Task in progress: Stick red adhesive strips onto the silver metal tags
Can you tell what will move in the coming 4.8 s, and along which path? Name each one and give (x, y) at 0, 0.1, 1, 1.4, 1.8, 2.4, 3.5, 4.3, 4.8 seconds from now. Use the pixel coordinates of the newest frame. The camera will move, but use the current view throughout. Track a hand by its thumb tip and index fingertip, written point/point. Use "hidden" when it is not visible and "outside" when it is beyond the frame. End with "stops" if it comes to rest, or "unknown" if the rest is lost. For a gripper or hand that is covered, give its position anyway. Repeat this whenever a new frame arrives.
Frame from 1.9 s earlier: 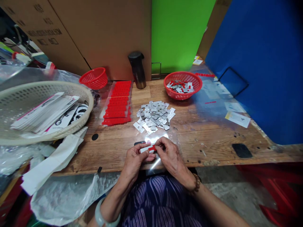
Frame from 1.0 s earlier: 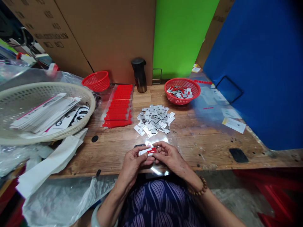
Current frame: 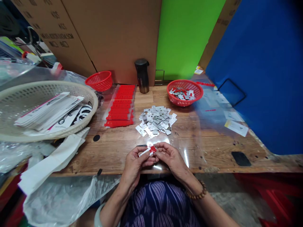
red adhesive strip: (153, 149) (153, 149) (153, 148) (152, 148) (150, 147) (148, 145) (151, 148) (149, 147) (149, 150)
left hand: (152, 151)/(148, 149) (153, 151)/(149, 149) (156, 152)/(149, 152) (154, 152)/(148, 152) (150, 153)/(148, 150) (147, 153)/(147, 145) (150, 157)/(151, 149) (148, 155)/(149, 148) (156, 157)/(152, 153)
right hand: (155, 153)/(154, 147) (155, 152)/(154, 147) (157, 149)/(157, 148) (157, 149)/(156, 147) (153, 149)/(153, 145) (149, 154)/(148, 143) (154, 148)/(154, 149) (151, 147)/(152, 148) (152, 152)/(151, 150)

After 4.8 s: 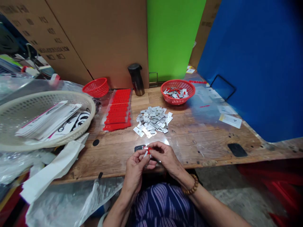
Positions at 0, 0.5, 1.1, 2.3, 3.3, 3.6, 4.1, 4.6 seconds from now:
red adhesive strip: (147, 149) (150, 154) (149, 151) (149, 152) (150, 150) (151, 151) (153, 154) (155, 150)
right hand: (149, 150)/(148, 148) (149, 149)/(151, 151) (151, 153)/(152, 155) (150, 150)/(153, 156) (155, 142)/(152, 151) (154, 154)/(149, 146) (155, 158)/(152, 150) (156, 147)/(157, 146)

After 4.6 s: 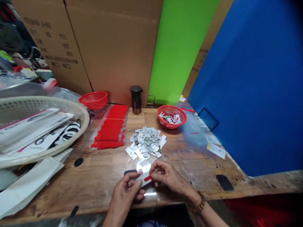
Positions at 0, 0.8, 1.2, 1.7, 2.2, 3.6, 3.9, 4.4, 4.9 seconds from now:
silver metal tag: hidden hidden hidden (144, 164) (137, 190) (134, 168) (134, 168) (135, 168) (139, 182)
red adhesive strip: hidden (141, 183) (141, 183) (141, 183) hidden (138, 183) (138, 183) (140, 192) (148, 181)
clear plastic backing sheet: hidden (147, 183) (147, 183) (147, 183) (147, 183) (148, 176) (148, 175) (148, 177) (153, 178)
left hand: (143, 179)/(140, 176) (141, 182)/(139, 178) (141, 183)/(139, 179) (137, 172)/(132, 167) (141, 186)/(138, 186) (138, 168)/(134, 166) (138, 168)/(134, 166) (137, 169)/(134, 165) (143, 188)/(143, 176)
right hand: (150, 175)/(151, 174) (156, 151)/(154, 150) (152, 151)/(152, 152) (152, 161)/(156, 167) (148, 194)/(143, 187) (145, 179)/(142, 185) (145, 182)/(142, 185) (148, 190)/(147, 195) (154, 180)/(156, 182)

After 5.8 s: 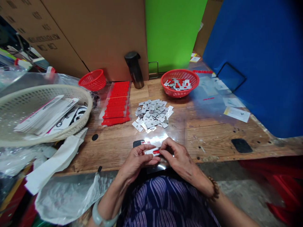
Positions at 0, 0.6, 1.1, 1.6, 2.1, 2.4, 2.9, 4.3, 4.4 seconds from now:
clear plastic backing sheet: (165, 146) (161, 148) (162, 146) (167, 140) (169, 141) (170, 141) (169, 140) (147, 142) (146, 142)
right hand: (163, 151)/(162, 152) (163, 150)/(162, 152) (162, 151)/(161, 153) (162, 150)/(161, 152) (164, 147)/(161, 149) (163, 148)/(161, 149) (162, 148)/(161, 149) (154, 151)/(158, 154) (156, 150)/(160, 153)

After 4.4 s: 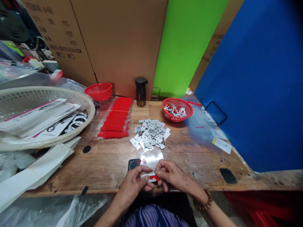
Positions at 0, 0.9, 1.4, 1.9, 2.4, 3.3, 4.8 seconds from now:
silver metal tag: hidden hidden (143, 169) (130, 155) (136, 152) (139, 152) (144, 173)
red adhesive strip: hidden hidden hidden hidden hidden (137, 172) (149, 172)
clear plastic backing sheet: (155, 163) (145, 171) (145, 171) (145, 171) (140, 169) (146, 165) (156, 170)
left hand: (154, 176)/(151, 172) (149, 170)/(147, 165) (150, 170)/(146, 165) (133, 155)/(131, 154) (138, 152)/(136, 150) (139, 154)/(141, 154) (147, 172)/(147, 168)
right hand: (154, 172)/(157, 176) (155, 145)/(153, 145) (153, 167)/(150, 172) (147, 162)/(144, 163) (147, 160)/(143, 161) (145, 170)/(143, 174) (155, 171)/(155, 174)

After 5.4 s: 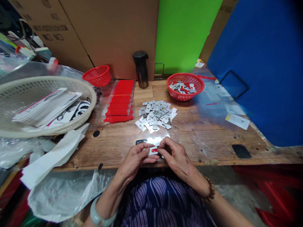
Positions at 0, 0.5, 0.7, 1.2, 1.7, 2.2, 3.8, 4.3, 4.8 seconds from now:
silver metal tag: (151, 151) (151, 149) (150, 149) (150, 147) (150, 149) (150, 150) (151, 152) (153, 143) (155, 135)
red adhesive strip: (155, 150) (155, 150) (155, 150) (155, 148) (155, 149) (155, 149) (159, 151) (161, 143) (164, 135)
clear plastic backing sheet: (160, 144) (160, 143) (160, 143) (163, 141) (167, 143) (169, 143) (160, 147) hidden hidden
left hand: (154, 148)/(154, 147) (154, 148)/(153, 147) (157, 150)/(154, 146) (156, 148)/(152, 144) (156, 150)/(152, 146) (156, 150)/(152, 146) (157, 151)/(155, 148) (157, 148)/(156, 143) (151, 131)/(152, 129)
right hand: (161, 149)/(161, 151) (161, 149)/(161, 151) (161, 149)/(161, 152) (161, 149)/(160, 153) (162, 148)/(161, 149) (163, 148)/(160, 150) (156, 152)/(159, 153) unknown

